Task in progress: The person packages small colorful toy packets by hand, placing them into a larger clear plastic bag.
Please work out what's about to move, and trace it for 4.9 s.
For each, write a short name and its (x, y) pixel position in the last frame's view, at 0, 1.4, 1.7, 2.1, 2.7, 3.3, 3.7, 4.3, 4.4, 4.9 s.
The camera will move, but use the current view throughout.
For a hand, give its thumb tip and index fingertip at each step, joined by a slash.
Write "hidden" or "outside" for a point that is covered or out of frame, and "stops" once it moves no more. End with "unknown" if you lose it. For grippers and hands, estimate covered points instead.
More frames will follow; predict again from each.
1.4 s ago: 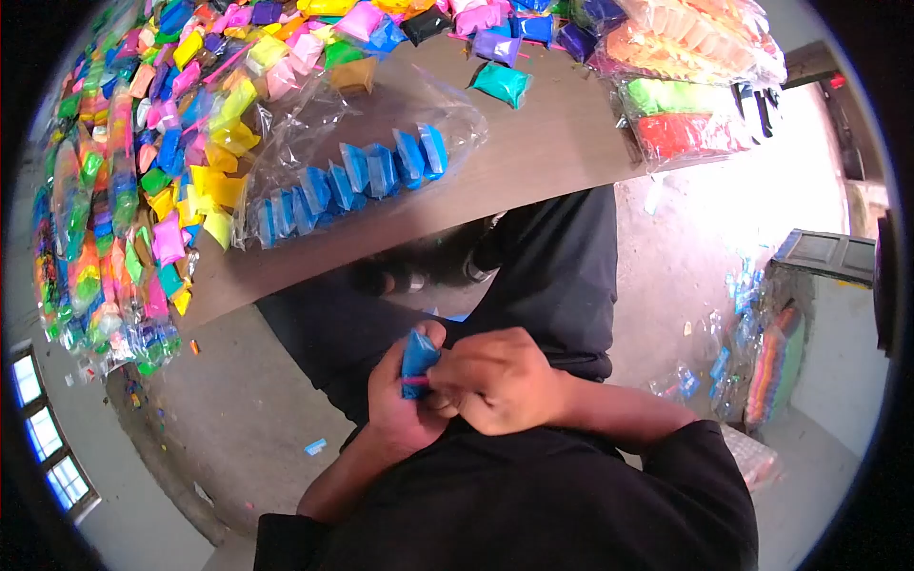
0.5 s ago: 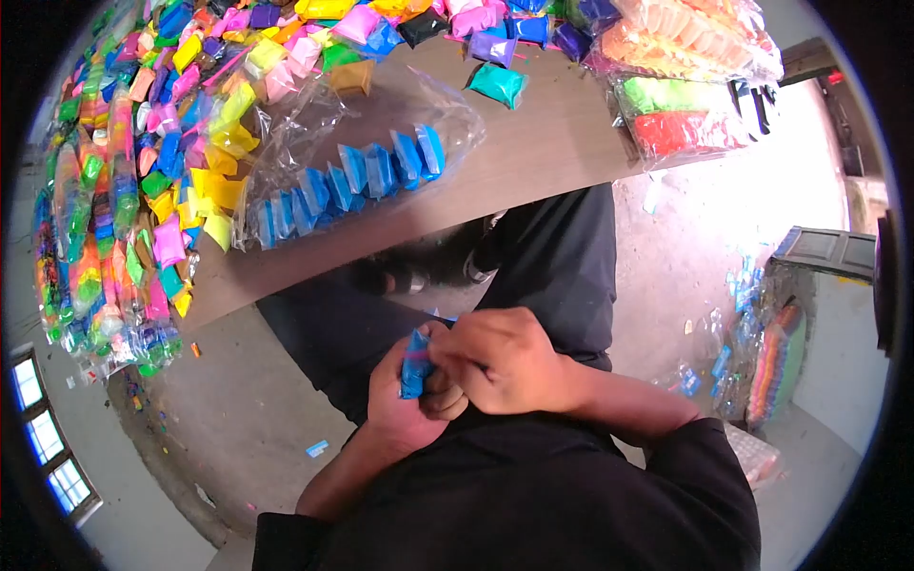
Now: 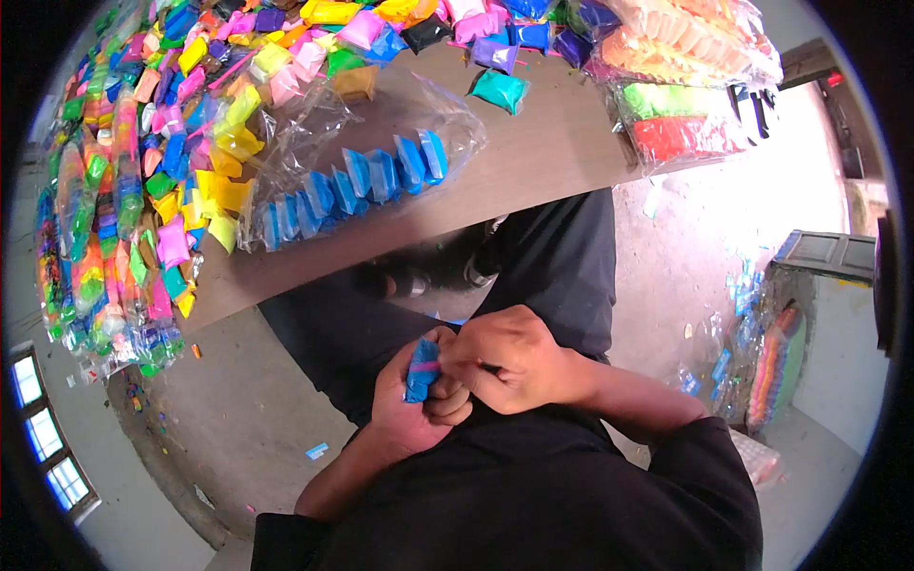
small blue clay packet: (423, 371) (414, 375) (412, 376) (427, 377) (435, 357) (413, 354) (401, 355) (407, 364) (405, 364) (400, 367)
pink plastic sculpting knife: (428, 367) (456, 382) (449, 395) (460, 343) (492, 291) (486, 387) (453, 365) (439, 385) (440, 371) (434, 375)
left hand: (421, 337)/(440, 356) (405, 344)/(413, 334) (377, 346)/(411, 345) (415, 335)/(442, 374) (440, 350)/(451, 359) (417, 342)/(428, 366) (399, 342)/(411, 358) (407, 347)/(419, 367) stops
right hand: (458, 359)/(446, 356) (438, 381)/(436, 354) (439, 389)/(429, 359) (442, 371)/(431, 344) (453, 312)/(450, 319) (450, 385)/(448, 364) (466, 377)/(469, 367) (461, 381)/(465, 380) (462, 373)/(465, 369) (455, 378)/(461, 373)

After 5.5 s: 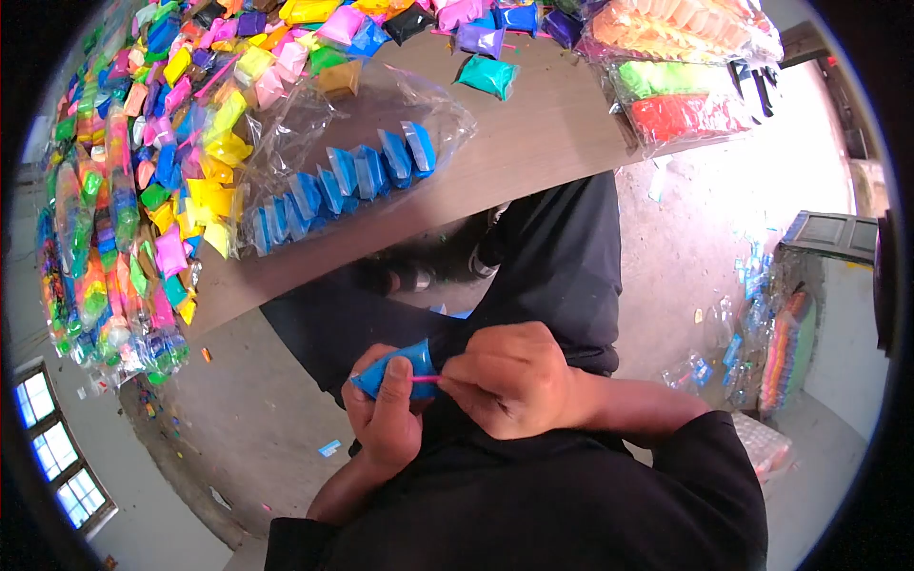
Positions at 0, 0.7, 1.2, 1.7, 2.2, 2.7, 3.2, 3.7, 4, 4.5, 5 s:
small blue clay packet: (396, 373) (406, 384) (398, 379) (396, 370) (400, 381) (399, 376) (408, 386) (408, 387) (418, 395) (416, 388) (417, 387)
pink plastic sculpting knife: (427, 378) (431, 368) (428, 397) (425, 390) (428, 347) (431, 362) (437, 367) (430, 366) (440, 380) (438, 349) (439, 368)
left hand: (394, 359)/(406, 369) (402, 371)/(412, 368) (397, 375)/(401, 364) (392, 369)/(401, 354) (399, 370)/(409, 371) (403, 375)/(412, 359) (443, 379)/(436, 357) (442, 380)/(432, 359) (452, 390)/(444, 371) (448, 384)/(437, 363) (449, 382)/(439, 365)
right hand: (449, 377)/(454, 373) (453, 375)/(461, 374) (451, 395)/(458, 392) (449, 389)/(453, 385) (452, 360)/(460, 355) (454, 373)/(460, 365) (456, 378)/(459, 367) (456, 374)/(458, 366) (462, 381)/(470, 381) (458, 361)/(466, 359) (464, 368)/(472, 369)

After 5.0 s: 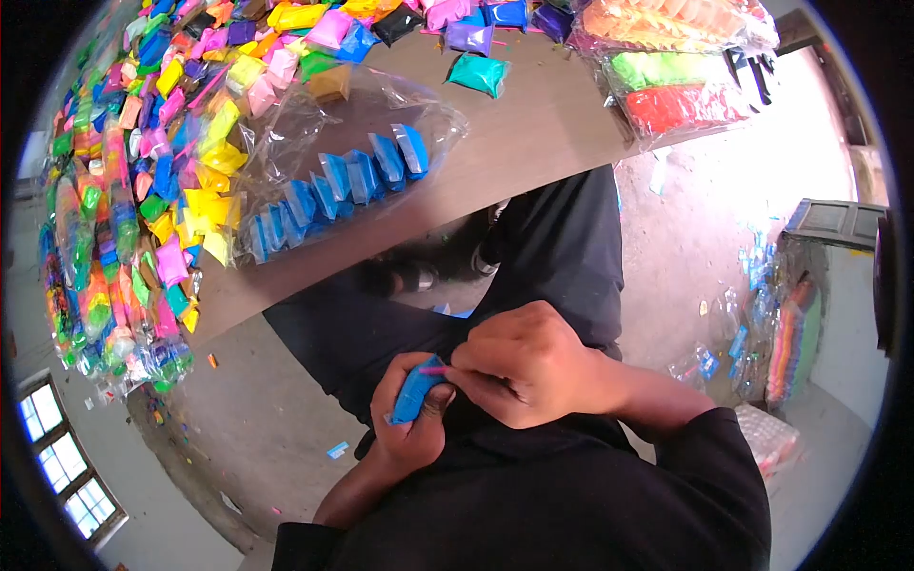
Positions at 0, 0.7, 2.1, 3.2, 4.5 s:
pink plastic sculpting knife: (436, 371) (438, 372) (434, 375) (422, 373) (434, 414)
left hand: (447, 385)/(438, 368) (449, 386)/(433, 365) (448, 397)/(443, 378) (420, 394)/(437, 377) (396, 399)/(427, 374)
right hand: (460, 371)/(468, 372) (462, 376)/(472, 376) (457, 378)/(466, 378) (444, 377)/(451, 375) (460, 415)/(469, 405)

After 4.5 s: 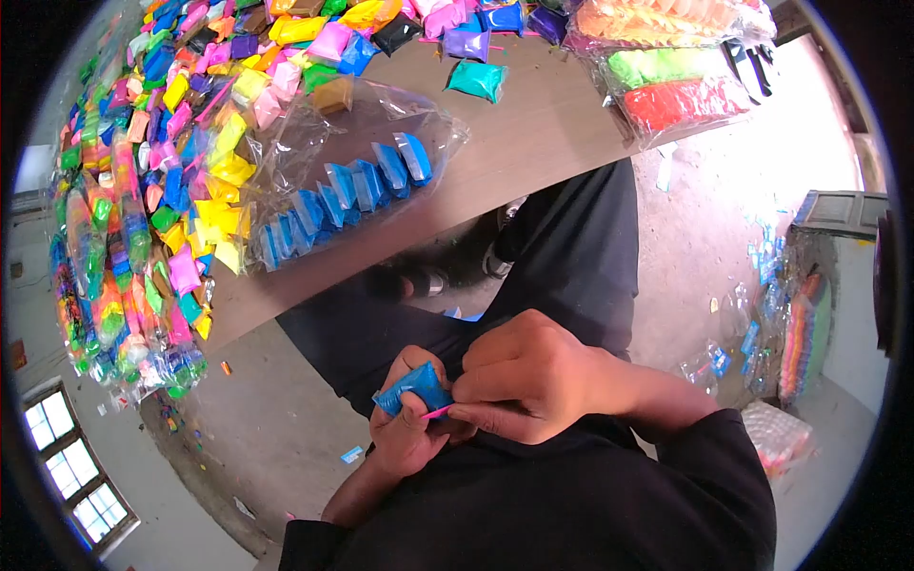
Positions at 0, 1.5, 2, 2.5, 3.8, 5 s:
small blue clay packet: (413, 390) (419, 404) (420, 413) (415, 420) (404, 412) (395, 391)
pink plastic sculpting knife: (438, 413) (424, 410) (428, 409) (424, 408) (429, 350) (407, 381)
left hand: (402, 399)/(433, 375) (390, 377)/(431, 425) (389, 391)/(429, 439) (381, 402)/(428, 431) (370, 389)/(410, 438) (353, 369)/(393, 430)
right hand: (464, 414)/(473, 404) (451, 413)/(457, 410) (454, 408)/(463, 404) (452, 415)/(461, 412) (455, 373)/(463, 375) (437, 395)/(439, 385)

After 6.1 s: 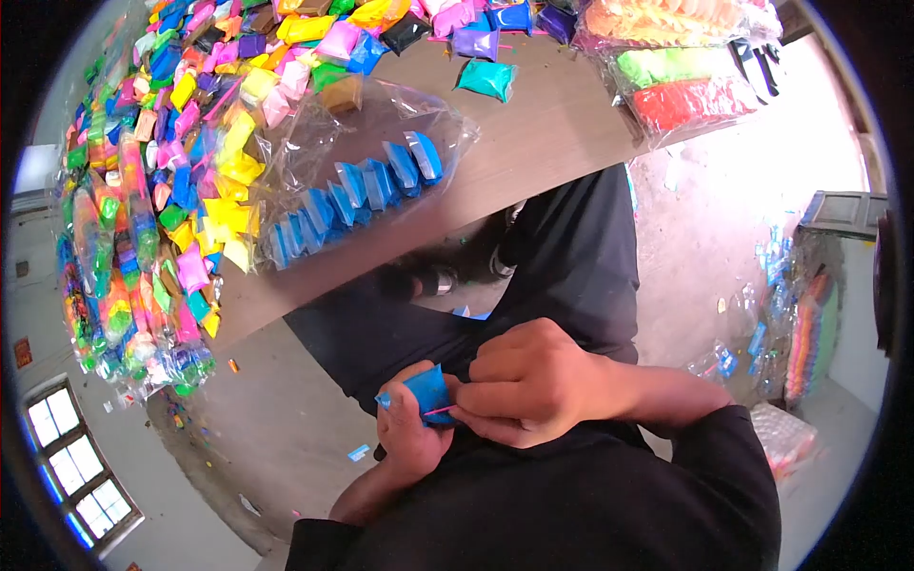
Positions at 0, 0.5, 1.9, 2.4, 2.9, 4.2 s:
pink plastic sculpting knife: (441, 410) (442, 353) (449, 315) (456, 313) (479, 332) (499, 392)
left hand: (398, 393)/(420, 365) (397, 377)/(434, 374) (470, 393)/(450, 356) (464, 397)/(442, 365) (448, 389)/(430, 349) (424, 404)/(466, 399)
right hand: (461, 407)/(477, 404) (462, 364)/(472, 359) (452, 397)/(448, 363) (459, 364)/(457, 364) (472, 391)/(459, 363) (477, 390)/(464, 382)

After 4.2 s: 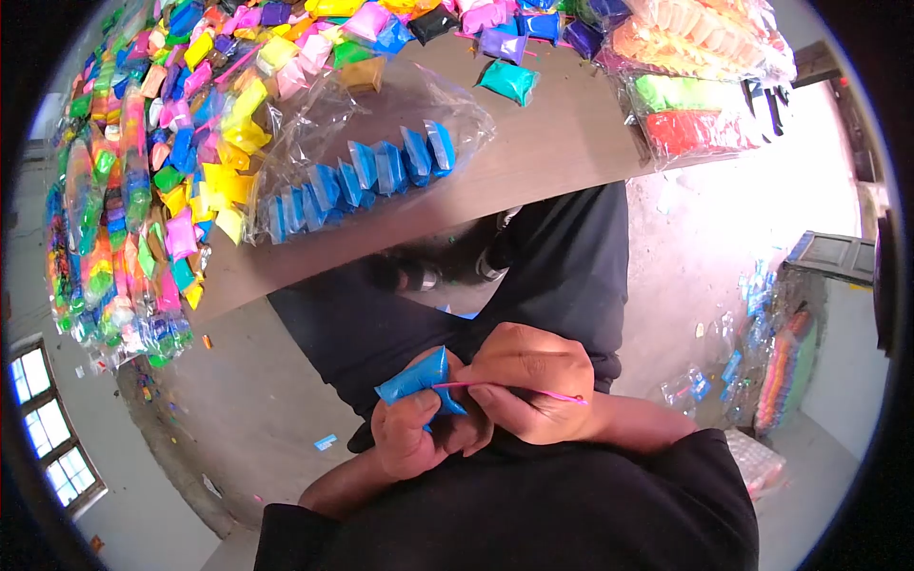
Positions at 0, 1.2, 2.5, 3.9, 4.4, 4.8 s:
small blue clay packet: (420, 383) (427, 351) (409, 355) (420, 381) (422, 379) (428, 380)
pink plastic sculpting knife: (500, 387) (511, 340) (467, 332) (433, 386) (434, 393) (443, 384)
left hand: (420, 394)/(462, 393) (462, 354)/(447, 334) (453, 347)/(436, 345) (452, 372)/(443, 368) (459, 368)/(445, 370) (465, 389)/(457, 375)
right hand: (477, 384)/(466, 375) (473, 349)/(470, 327) (487, 340)/(455, 322) (460, 394)/(470, 386) (458, 408)/(470, 398) (470, 395)/(478, 385)

